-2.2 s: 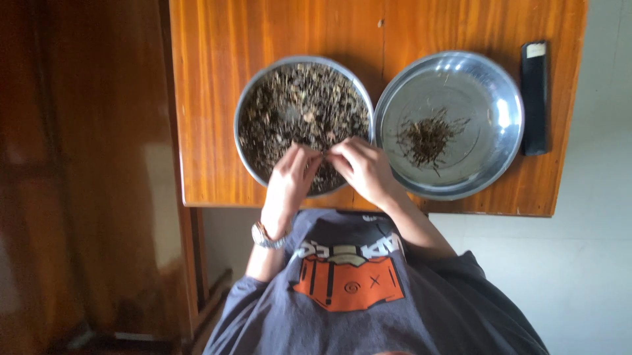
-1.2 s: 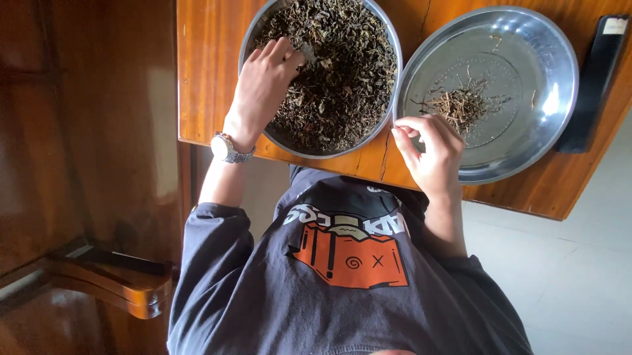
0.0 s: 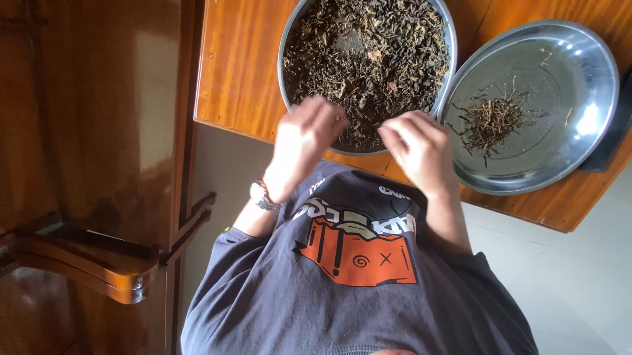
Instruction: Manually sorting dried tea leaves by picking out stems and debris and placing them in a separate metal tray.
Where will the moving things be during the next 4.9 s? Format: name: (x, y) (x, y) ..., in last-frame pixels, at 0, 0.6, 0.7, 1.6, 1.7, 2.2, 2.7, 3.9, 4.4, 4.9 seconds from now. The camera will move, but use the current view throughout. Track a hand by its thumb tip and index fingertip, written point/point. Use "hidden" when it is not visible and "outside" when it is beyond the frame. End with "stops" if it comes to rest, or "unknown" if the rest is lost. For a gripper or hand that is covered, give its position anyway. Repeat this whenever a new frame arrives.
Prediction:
left hand: (343, 121)/(338, 118) (299, 86)/(305, 90) (298, 86)/(305, 86) (315, 75)/(315, 83) (317, 75)/(317, 80) (333, 92)/(330, 82) (350, 104)/(351, 97) (484, 161)/(477, 153) (360, 90)/(368, 82) (341, 91)/(336, 77)
right hand: (387, 125)/(387, 128) (486, 117)/(487, 114) (433, 111)/(441, 109) (343, 85)/(352, 75) (344, 87)/(353, 81) (351, 92)/(358, 88) (373, 103)/(377, 103) (529, 139)/(525, 149) (490, 129)/(488, 135) (478, 128)/(476, 133)

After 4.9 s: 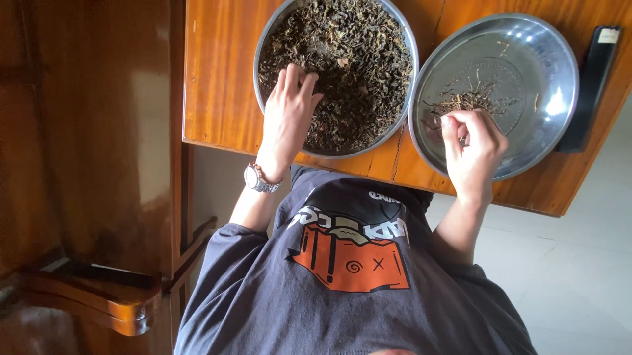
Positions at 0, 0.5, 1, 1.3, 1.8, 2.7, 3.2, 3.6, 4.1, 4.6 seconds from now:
left hand: (319, 95)/(312, 82) (322, 92)/(316, 96) (340, 85)/(329, 89) (334, 89)/(333, 89) (319, 92)/(321, 74) (315, 121)/(296, 107) (322, 105)/(323, 83) (315, 72)/(326, 53) (313, 81)/(310, 76) (317, 84)/(310, 81)
right hand: (450, 114)/(450, 119) (446, 118)/(447, 119) (464, 316)/(478, 301) (455, 322)/(469, 325) (337, 213)/(336, 200) (380, 117)/(385, 118) (472, 115)/(472, 124) (475, 111)/(475, 117) (471, 112)/(468, 115) (468, 112)/(464, 115)

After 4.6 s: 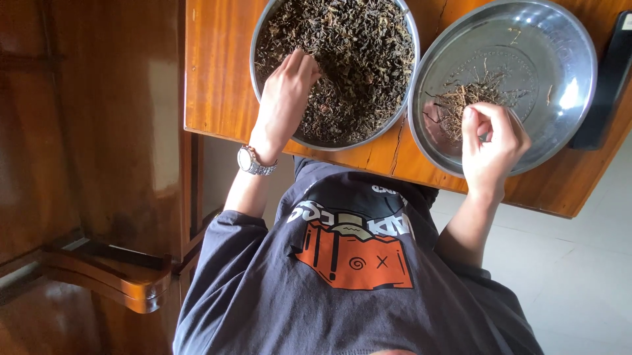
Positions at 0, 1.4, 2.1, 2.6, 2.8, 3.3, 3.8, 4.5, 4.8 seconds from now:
left hand: (319, 74)/(311, 71) (328, 89)/(326, 86) (328, 96)/(331, 98) (340, 118)/(342, 114) (347, 121)/(347, 117) (325, 78)/(323, 72) (338, 72)/(333, 65) (325, 72)/(326, 74) (329, 84)/(332, 86)
right hand: (475, 106)/(471, 109) (465, 105)/(465, 108) (415, 106)/(416, 105) (351, 113)/(352, 110) (355, 116)/(354, 114) (475, 109)/(473, 106) (477, 112)/(482, 103) (473, 117)/(474, 114) (440, 113)/(443, 108)

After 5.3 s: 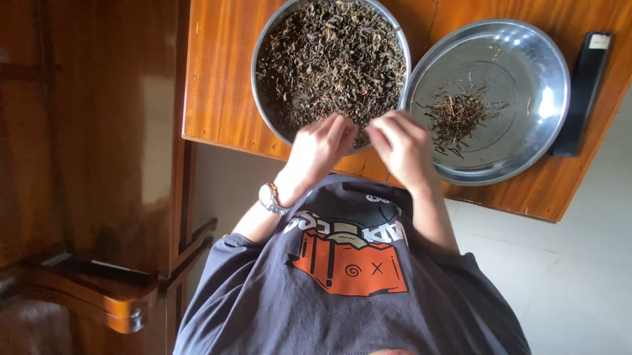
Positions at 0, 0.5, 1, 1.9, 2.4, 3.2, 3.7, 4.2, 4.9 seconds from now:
thin dried tea stem: hidden hidden hidden hidden hidden hidden (330, 108) (356, 115) hidden
left hand: (346, 128)/(347, 129) (290, 89)/(283, 89) (292, 84)/(291, 85) (342, 123)/(334, 112) (322, 111)/(320, 108) (331, 118)/(326, 113) (330, 114)/(324, 112) (336, 113)/(329, 103) (314, 95)/(313, 90)
right hand: (373, 125)/(373, 126) (452, 118)/(450, 118) (455, 121)/(459, 124) (375, 122)/(377, 119) (449, 118)/(457, 112) (334, 115)/(342, 113) (335, 111)/(339, 110) (365, 114)/(364, 112) (454, 121)/(459, 122)

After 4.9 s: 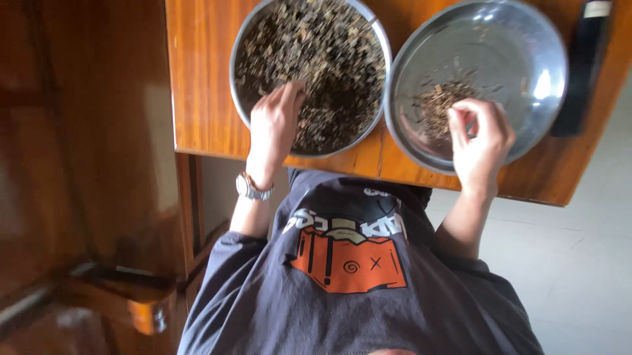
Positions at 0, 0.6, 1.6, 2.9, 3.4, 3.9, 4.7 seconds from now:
left hand: (304, 94)/(303, 89) (304, 82)/(299, 75) (310, 119)/(312, 119) (282, 64)/(282, 71) (337, 135)/(337, 134) (282, 82)/(281, 76) (288, 86)/(275, 87)
right hand: (453, 107)/(457, 108) (448, 109)/(448, 112) (320, 117)/(325, 117) (467, 105)/(471, 108) (346, 132)/(347, 122) (430, 108)/(436, 115) (449, 102)/(451, 99)

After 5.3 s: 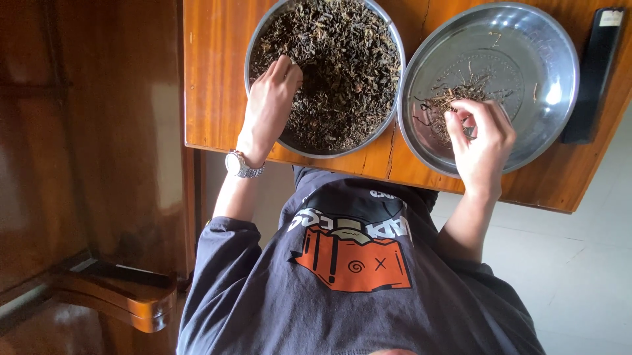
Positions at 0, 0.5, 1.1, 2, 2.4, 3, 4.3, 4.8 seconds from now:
left hand: (294, 78)/(294, 80) (337, 122)/(342, 121) (319, 74)/(319, 79) (328, 62)/(325, 43) (339, 57)/(339, 53) (323, 53)/(326, 51) (325, 106)/(320, 93) (326, 105)/(320, 94)
right hand: (453, 108)/(455, 105) (361, 127)/(362, 118) (426, 115)/(425, 121) (463, 143)/(469, 152) (471, 178)/(473, 182) (486, 197)/(489, 202) (336, 42)/(336, 23) (335, 44)/(337, 28)

